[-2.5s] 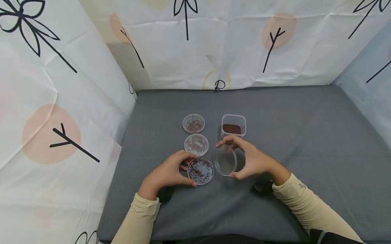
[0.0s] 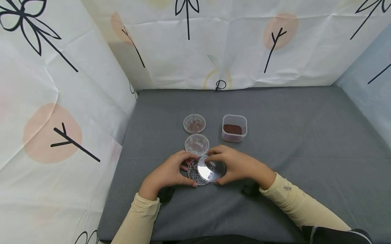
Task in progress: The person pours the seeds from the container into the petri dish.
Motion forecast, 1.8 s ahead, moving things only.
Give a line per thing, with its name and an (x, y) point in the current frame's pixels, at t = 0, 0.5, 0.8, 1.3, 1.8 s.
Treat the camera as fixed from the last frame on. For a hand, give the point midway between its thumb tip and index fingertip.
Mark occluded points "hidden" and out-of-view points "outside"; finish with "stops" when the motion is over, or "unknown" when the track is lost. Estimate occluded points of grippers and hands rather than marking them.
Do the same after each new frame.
clear petri dish lid: (211, 168) (204, 170) (202, 170) stops
right hand: (209, 174) (205, 175) (203, 176) (201, 177) (199, 178)

